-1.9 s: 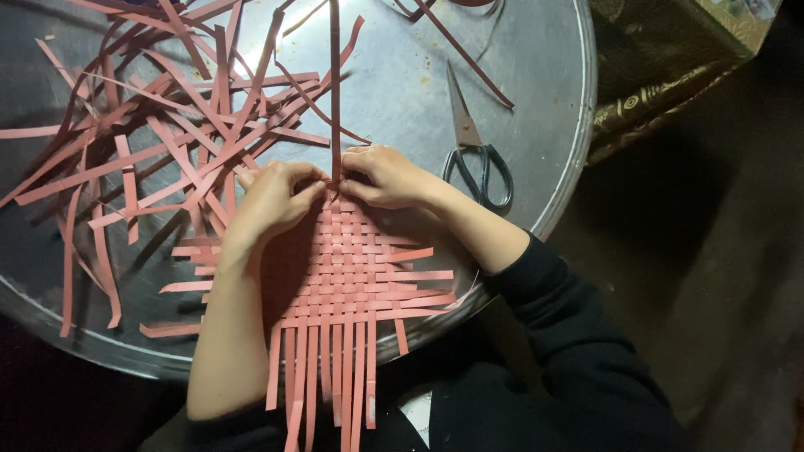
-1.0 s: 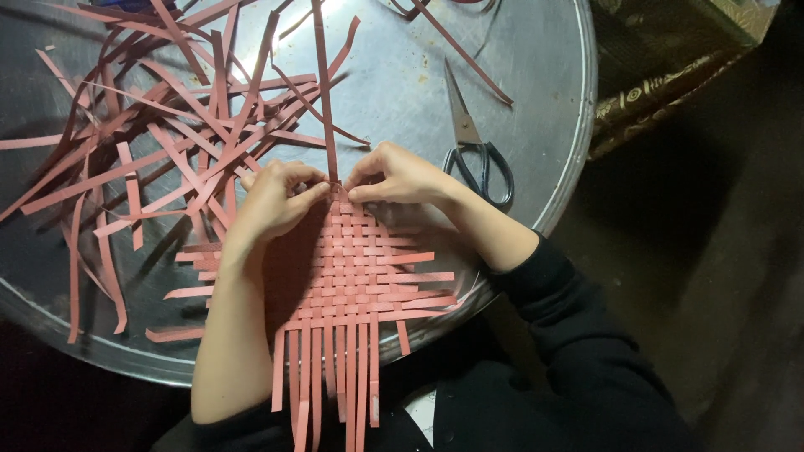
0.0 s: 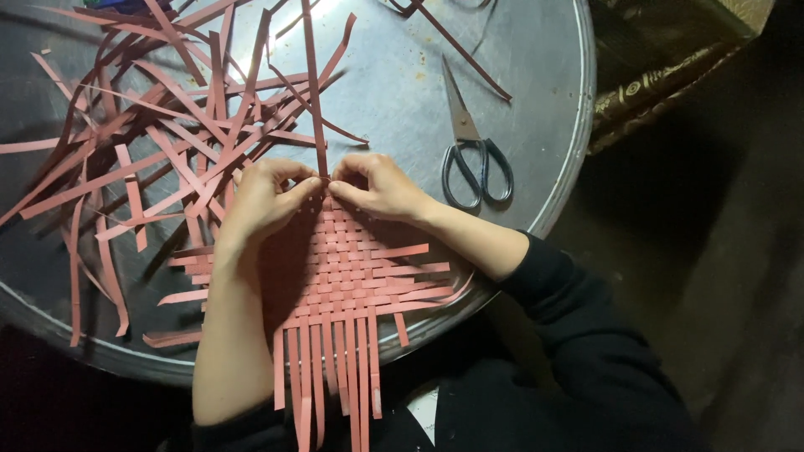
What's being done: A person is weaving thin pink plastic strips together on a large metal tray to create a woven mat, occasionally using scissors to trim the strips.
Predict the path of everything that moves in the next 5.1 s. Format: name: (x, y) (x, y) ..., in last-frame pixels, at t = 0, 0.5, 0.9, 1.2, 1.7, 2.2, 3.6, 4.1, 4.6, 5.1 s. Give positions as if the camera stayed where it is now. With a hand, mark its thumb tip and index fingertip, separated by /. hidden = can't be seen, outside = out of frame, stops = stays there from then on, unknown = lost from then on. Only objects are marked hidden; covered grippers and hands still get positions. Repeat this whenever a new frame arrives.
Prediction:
left hand: (317, 181)/(321, 180) (326, 183)/(332, 185) (327, 201)/(330, 188) (333, 200)/(337, 174) (315, 201)/(329, 182) (307, 198)/(327, 185) (316, 202)/(326, 201) (318, 203)/(324, 202) (320, 204)/(324, 197) (328, 207)/(328, 194)
right hand: (329, 186)/(330, 186) (331, 183)/(335, 185) (332, 192)/(334, 193) (332, 193)/(330, 176) (338, 193)/(329, 187) stops

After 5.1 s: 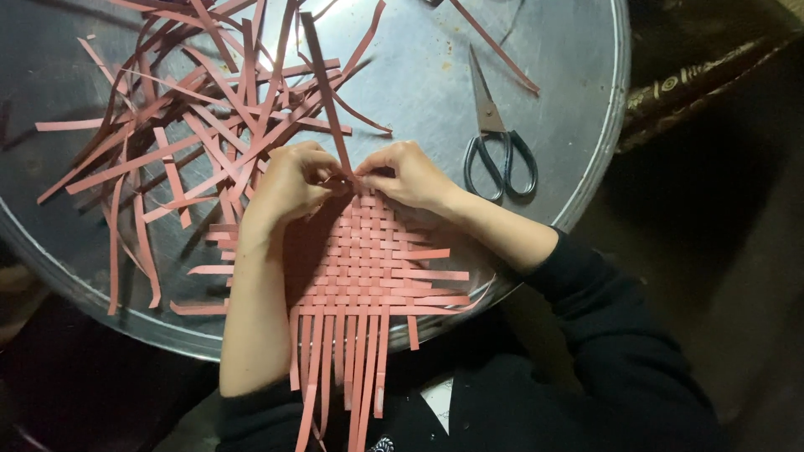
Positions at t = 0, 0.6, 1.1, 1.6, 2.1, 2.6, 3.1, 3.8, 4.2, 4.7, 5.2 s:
woven pink strip mat: (352, 259) (356, 257) (356, 256) (368, 252) (365, 256) (363, 255) (363, 253) (363, 256) stops
left hand: (347, 194)/(348, 181) (339, 191)/(357, 182) (353, 185)/(363, 176) (361, 179)/(368, 165) (340, 188)/(364, 176) (347, 188)/(372, 166) (355, 185)/(366, 163) (361, 174)/(362, 171) (358, 178)/(357, 178) (358, 178)/(353, 179) (358, 184)/(358, 173)
right hand: (363, 179)/(353, 175) (368, 183)/(362, 178) (366, 179)/(361, 175) (380, 185)/(364, 177) (374, 181)/(367, 178) (375, 179)/(374, 177) (375, 174)/(373, 172) (375, 181)/(372, 180) stops

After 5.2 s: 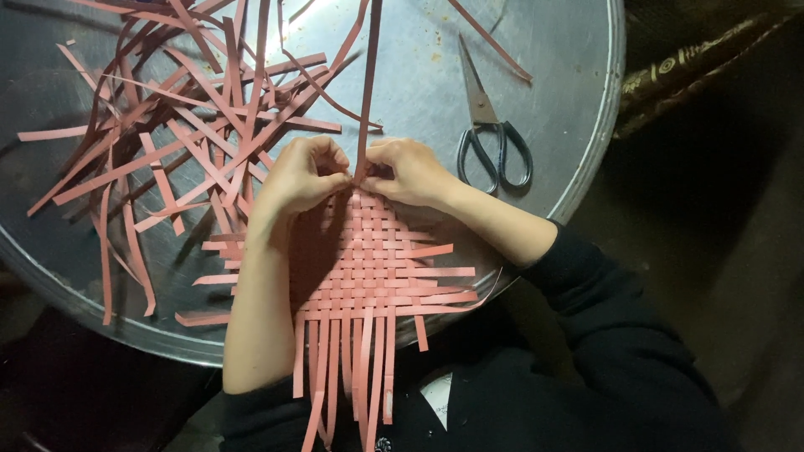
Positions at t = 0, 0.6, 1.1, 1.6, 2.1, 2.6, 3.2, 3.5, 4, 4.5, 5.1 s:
woven pink strip mat: (356, 260) (352, 258) (355, 256) (362, 249) (370, 246) (370, 246) (351, 246) stops
long pink plastic strip: hidden hidden hidden hidden hidden hidden hidden (251, 84) (129, 132) (311, 166) (443, 17)
left hand: (348, 182)/(347, 171) (348, 181)/(351, 167) (343, 173)/(358, 145) (354, 171)/(358, 144) (355, 161)/(350, 148) (355, 162)/(349, 152) (260, 153)/(245, 143) (249, 148)/(240, 143) (66, 156)/(49, 152) (285, 130)/(270, 136) (65, 164)/(62, 150)
right hand: (361, 184)/(362, 177) (356, 179)/(370, 176) (363, 172)/(377, 176) (361, 161)/(372, 169) (374, 167)/(376, 172) (372, 164)/(380, 172) (369, 169)/(379, 171) (364, 173)/(373, 170) (377, 161)/(397, 167) (356, 211)/(331, 185) (450, 54)/(442, 50)

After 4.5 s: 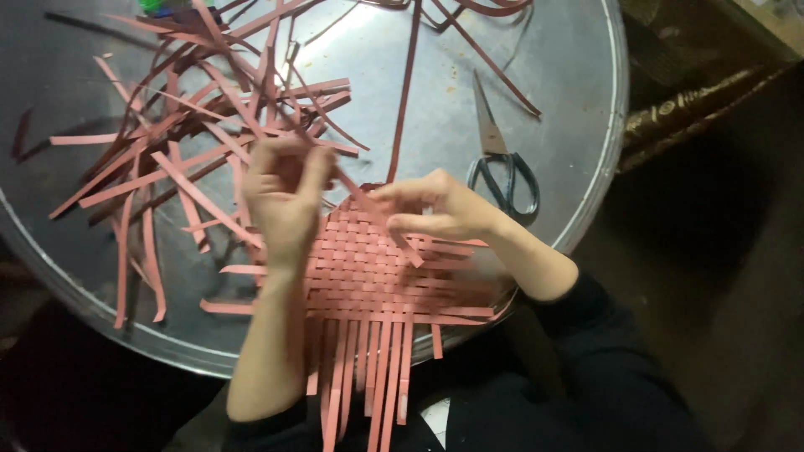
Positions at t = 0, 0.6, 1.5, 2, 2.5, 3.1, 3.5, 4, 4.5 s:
long pink plastic strip: (345, 182) (474, 55) (399, 84) stops
shorter pink plastic strip: hidden (156, 172) (217, 153) (150, 131) (253, 238) (493, 68) (453, 69) (424, 77) (403, 85)
left hand: (329, 147)/(316, 152) (108, 168)/(107, 155) (225, 140)/(208, 141) (147, 116)/(131, 109) (267, 193)/(244, 162) (365, 186)/(365, 160) (370, 191)/(373, 182) (371, 192)/(376, 190) (370, 196)/(376, 193)
right hand: (386, 226)/(364, 201) (477, 88)/(470, 84) (412, 196)/(425, 209) (414, 190)/(435, 206) (415, 171)/(420, 149) (459, 100)/(453, 100) (406, 126)/(408, 127) (384, 151)/(384, 151) (377, 155)/(387, 156)

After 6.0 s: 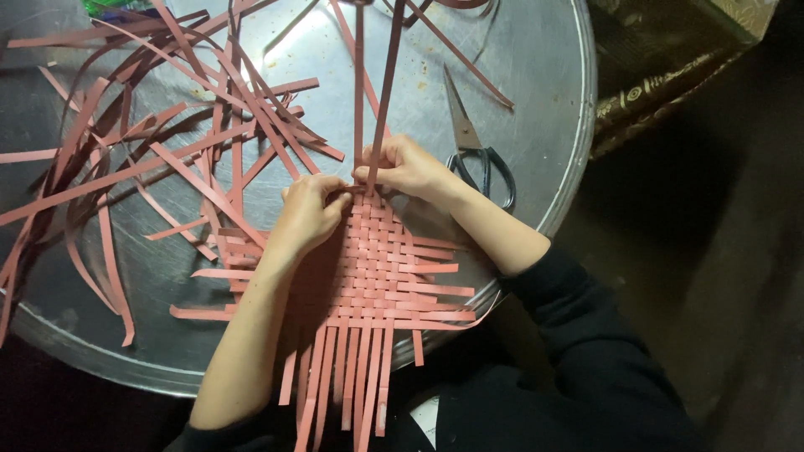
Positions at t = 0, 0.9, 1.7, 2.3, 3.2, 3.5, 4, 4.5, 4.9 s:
long pink plastic strip: (366, 78) (392, 118) (464, 70) (381, 85) (357, 82) (373, 85) (370, 88) (355, 86) (350, 88)
right hand: (352, 176)/(359, 179) (408, 149)/(411, 139) (406, 129)/(412, 117) (346, 180)/(351, 164) (351, 178)/(352, 164) (356, 165)/(359, 161) (356, 166)/(357, 169) (349, 179)/(354, 184) (373, 156)/(367, 154)

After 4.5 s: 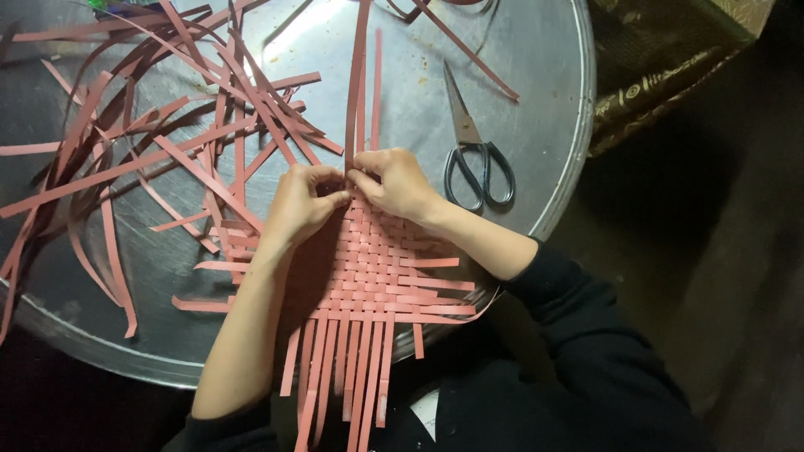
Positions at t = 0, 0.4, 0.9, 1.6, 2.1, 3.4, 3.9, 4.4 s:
right hand: (349, 172)/(354, 177) (373, 148)/(367, 146) (367, 177)/(366, 172) (357, 187)/(359, 184) (366, 191)/(367, 174) (355, 189)/(349, 178) (361, 189)/(354, 182) (364, 191)/(362, 165)

